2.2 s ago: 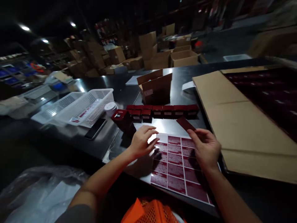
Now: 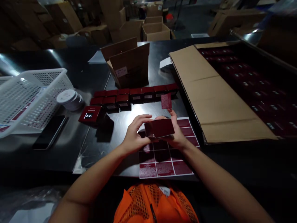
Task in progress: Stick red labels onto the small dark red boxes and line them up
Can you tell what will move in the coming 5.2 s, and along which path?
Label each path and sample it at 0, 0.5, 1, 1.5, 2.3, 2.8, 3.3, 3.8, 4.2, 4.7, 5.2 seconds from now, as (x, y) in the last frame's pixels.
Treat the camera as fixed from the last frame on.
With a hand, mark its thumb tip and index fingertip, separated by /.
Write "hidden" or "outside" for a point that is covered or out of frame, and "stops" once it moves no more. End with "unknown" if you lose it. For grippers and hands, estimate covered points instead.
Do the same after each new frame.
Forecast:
small dark red box: (159, 129) (147, 127) (152, 129) (152, 130) (152, 131) (153, 132) (143, 119) (141, 116) (141, 115) (144, 117) (144, 117)
red label: (166, 101) (173, 108) (164, 126) (154, 130) (153, 131) (154, 132) (142, 121) (140, 114) hidden hidden hidden
left hand: (157, 138)/(154, 120) (148, 132)/(149, 120) (157, 134)/(152, 122) (155, 133)/(153, 124) (157, 135)/(154, 125) (157, 137)/(154, 126) (144, 119)/(137, 113) (146, 116)/(135, 111) (142, 113)/(134, 111) (146, 113)/(138, 111) (148, 114)/(139, 112)
right hand: (158, 137)/(166, 110) (176, 115)/(182, 113) (169, 123)/(172, 124) (160, 128)/(163, 130) (159, 129)/(162, 130) (158, 129)/(163, 130) (160, 128)/(160, 122) (157, 130)/(156, 122) (150, 130)/(150, 126) (151, 131)/(148, 129) (155, 133)/(150, 132)

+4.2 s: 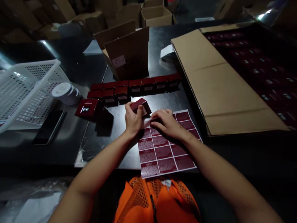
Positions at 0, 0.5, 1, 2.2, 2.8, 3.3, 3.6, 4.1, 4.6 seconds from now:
small dark red box: (141, 108) (144, 110) (144, 110) (145, 109) (144, 108) (149, 137) (147, 131) (151, 126) (161, 119)
red label: (155, 122) (153, 124) (155, 124) (155, 125) (162, 129) (168, 119) (161, 115) (173, 94) (191, 87)
left hand: (142, 106)/(134, 104) (147, 106)/(138, 105) (148, 107)/(139, 105) (149, 107)/(139, 104) (148, 108)/(138, 103) (139, 124)/(151, 125) (131, 119)/(148, 119) (152, 140)/(150, 118) (154, 127)/(151, 109)
right hand: (151, 123)/(151, 119) (152, 124)/(149, 122) (157, 126)/(150, 125) (154, 127)/(149, 127) (162, 130)/(163, 132) (166, 118)/(168, 114) (166, 116)/(173, 97) (172, 115)/(177, 99) (161, 126)/(177, 99)

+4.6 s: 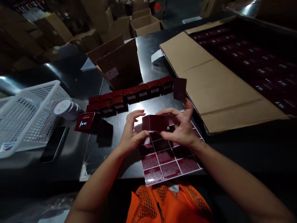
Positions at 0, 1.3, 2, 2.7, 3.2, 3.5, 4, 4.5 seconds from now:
small dark red box: (155, 124) (153, 130) (153, 130) (153, 131) (152, 126) (149, 120) (135, 104) (130, 100)
sheet of red labels: (169, 152) (169, 152) (169, 152) (169, 152) (169, 152) (169, 152) (170, 151) (162, 152)
red label: (180, 89) (155, 129) (155, 129) (155, 130) (152, 125) hidden hidden hidden
left hand: (149, 132)/(145, 115) (153, 132)/(150, 123) (153, 132)/(150, 124) (153, 133)/(151, 124) (155, 133)/(148, 120) (152, 128)/(145, 113) (158, 133)/(156, 131) (155, 131)/(155, 129)
right hand: (156, 131)/(167, 102) (159, 125)/(163, 126) (156, 125)/(161, 128) (156, 126)/(161, 128) (161, 117)/(171, 117) (154, 131)/(155, 112) (141, 105)/(135, 96) (135, 105)/(137, 95)

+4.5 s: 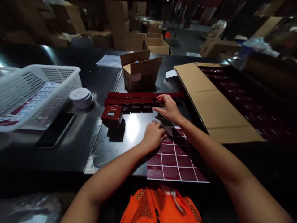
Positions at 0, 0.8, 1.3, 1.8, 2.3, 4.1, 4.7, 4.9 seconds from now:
small dark red box: (112, 116) (112, 116) (112, 116) (112, 116) (112, 116) (151, 112) (175, 130) (169, 129)
sheet of red labels: (174, 156) (159, 158) (164, 158) (158, 157) (161, 158) (161, 161) stops
red label: hidden (165, 133) (169, 135) (166, 134) (179, 134) (157, 90) (173, 111) (189, 103)
left hand: (167, 136)/(165, 135) (159, 128)/(157, 131) (163, 132)/(160, 136) (156, 129)/(155, 132) (158, 128)/(156, 131) (165, 123)/(162, 121) (172, 135)/(170, 124) (168, 134)/(168, 123)
right hand: (155, 109)/(158, 102) (163, 133)/(162, 129) (166, 135)/(162, 133) (166, 135)/(164, 138) (178, 136)/(176, 136) (155, 116)/(159, 97) (187, 132)/(174, 116) (192, 127)/(192, 111)

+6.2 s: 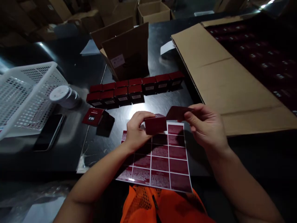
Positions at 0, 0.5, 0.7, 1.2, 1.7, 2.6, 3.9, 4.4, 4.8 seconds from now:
red label: (178, 113) (157, 125) (157, 125) (157, 125) (157, 125) (157, 125) hidden hidden hidden
left hand: (162, 129)/(155, 117) (157, 125)/(155, 118) stops
right hand: (183, 113)/(186, 111) (164, 124)/(166, 124) (163, 124)/(165, 124) (163, 124)/(165, 124) (163, 124)/(165, 124) (163, 123)/(165, 125) (161, 134)/(158, 131) (160, 126)/(155, 131) (164, 137)/(160, 130)

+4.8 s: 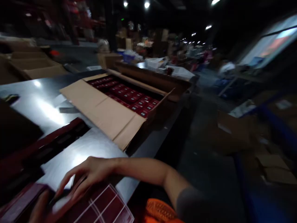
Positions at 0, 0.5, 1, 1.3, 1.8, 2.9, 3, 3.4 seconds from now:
small dark red box: hidden (44, 185) (48, 181) (50, 180) (54, 180) (23, 201) (44, 199) (66, 221)
red label: hidden (63, 199) (66, 195) (69, 196) (66, 198) (77, 158) (77, 156) (69, 169)
right hand: (74, 197)/(66, 193) (78, 187)/(65, 194) (78, 183)/(73, 186) (78, 183)/(79, 186) (77, 186)/(74, 192) (77, 158)/(78, 150) (76, 159)/(74, 150) (66, 174)/(73, 141)

